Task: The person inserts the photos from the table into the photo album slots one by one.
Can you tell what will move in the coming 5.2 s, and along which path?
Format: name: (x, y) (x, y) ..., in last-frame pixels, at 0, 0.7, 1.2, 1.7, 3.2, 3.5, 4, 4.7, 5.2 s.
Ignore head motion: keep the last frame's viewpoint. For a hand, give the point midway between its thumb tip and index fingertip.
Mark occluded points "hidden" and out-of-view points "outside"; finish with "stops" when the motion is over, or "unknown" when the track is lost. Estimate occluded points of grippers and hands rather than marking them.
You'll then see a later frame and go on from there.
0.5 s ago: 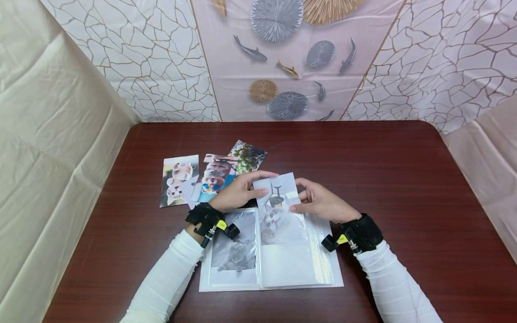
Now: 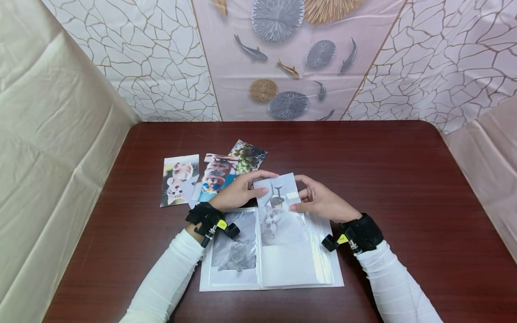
pale gray photo: (280, 210) (281, 215) (282, 221) (283, 224) (283, 235) (283, 236) (284, 239) (285, 244) (285, 246)
left hand: (278, 182) (279, 187) (280, 191) (281, 193) (281, 198) stops
right hand: (293, 193) (293, 191) (293, 195) (293, 197) (293, 203) stops

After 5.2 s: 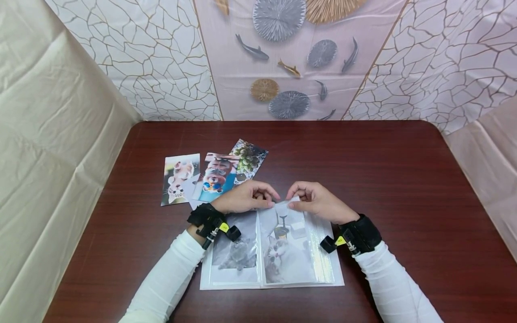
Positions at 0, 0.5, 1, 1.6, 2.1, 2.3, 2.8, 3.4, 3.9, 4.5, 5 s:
pale gray photo: (285, 245) (283, 244) (279, 243) (266, 241) hidden hidden hidden hidden hidden hidden hidden
left hand: (281, 200) (282, 200) (278, 205) (267, 205) (254, 204) (247, 203) (234, 206) (227, 213) stops
right hand: (292, 202) (291, 198) (289, 195) (288, 195) (287, 203) (288, 204) (286, 205) (279, 210) (260, 201) (230, 188) (215, 183)

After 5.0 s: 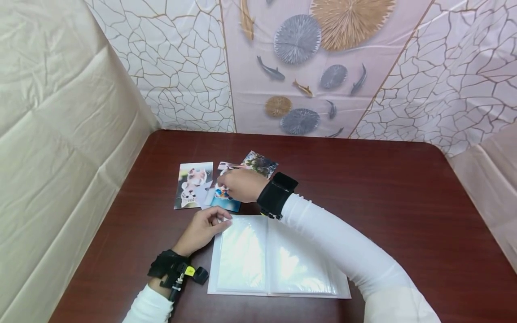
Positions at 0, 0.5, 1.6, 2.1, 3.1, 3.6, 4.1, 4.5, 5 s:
photo of hamster in sunglasses: (229, 187) (229, 187) (231, 183) (231, 185) (241, 177) (239, 183) (230, 193) (236, 192) (248, 177)
left hand: (237, 219) (237, 219) (237, 217) (236, 217) (237, 214) (234, 206) (226, 210) (232, 210) (236, 212)
right hand: (228, 188) (218, 190) (235, 170) (235, 171) (265, 167) (260, 183) (254, 198) (261, 195) (268, 188)

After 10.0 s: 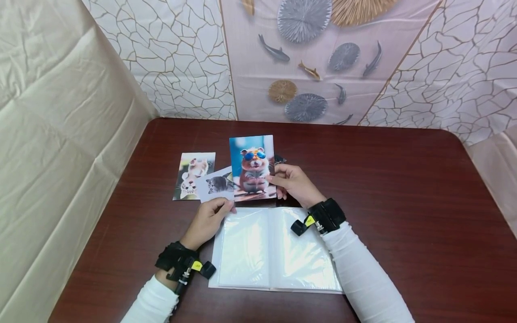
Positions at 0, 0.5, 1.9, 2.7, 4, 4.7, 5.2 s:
photo of hamster in sunglasses: (253, 168) (252, 170) (248, 176) (246, 180) (247, 184) stops
right hand: (273, 179) (275, 180) (273, 185) (271, 190) (270, 195) (268, 194) (272, 163)

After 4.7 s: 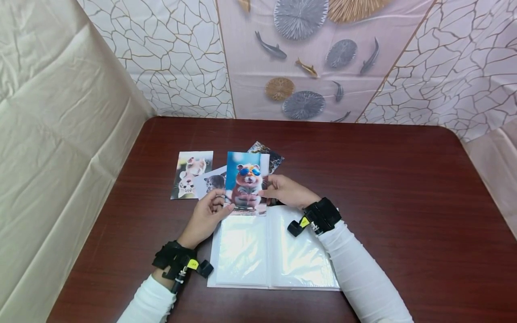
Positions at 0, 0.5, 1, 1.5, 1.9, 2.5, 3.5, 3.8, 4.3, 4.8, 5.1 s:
photo of hamster in sunglasses: (246, 184) (247, 184) (246, 185) (247, 186) (247, 187) (246, 191) (245, 196) (245, 199) (244, 204) (245, 207) (245, 209)
right hand: (266, 192) (270, 162) (268, 165) (268, 167) (267, 167) (266, 170) (264, 174) (264, 175) (263, 178) stops

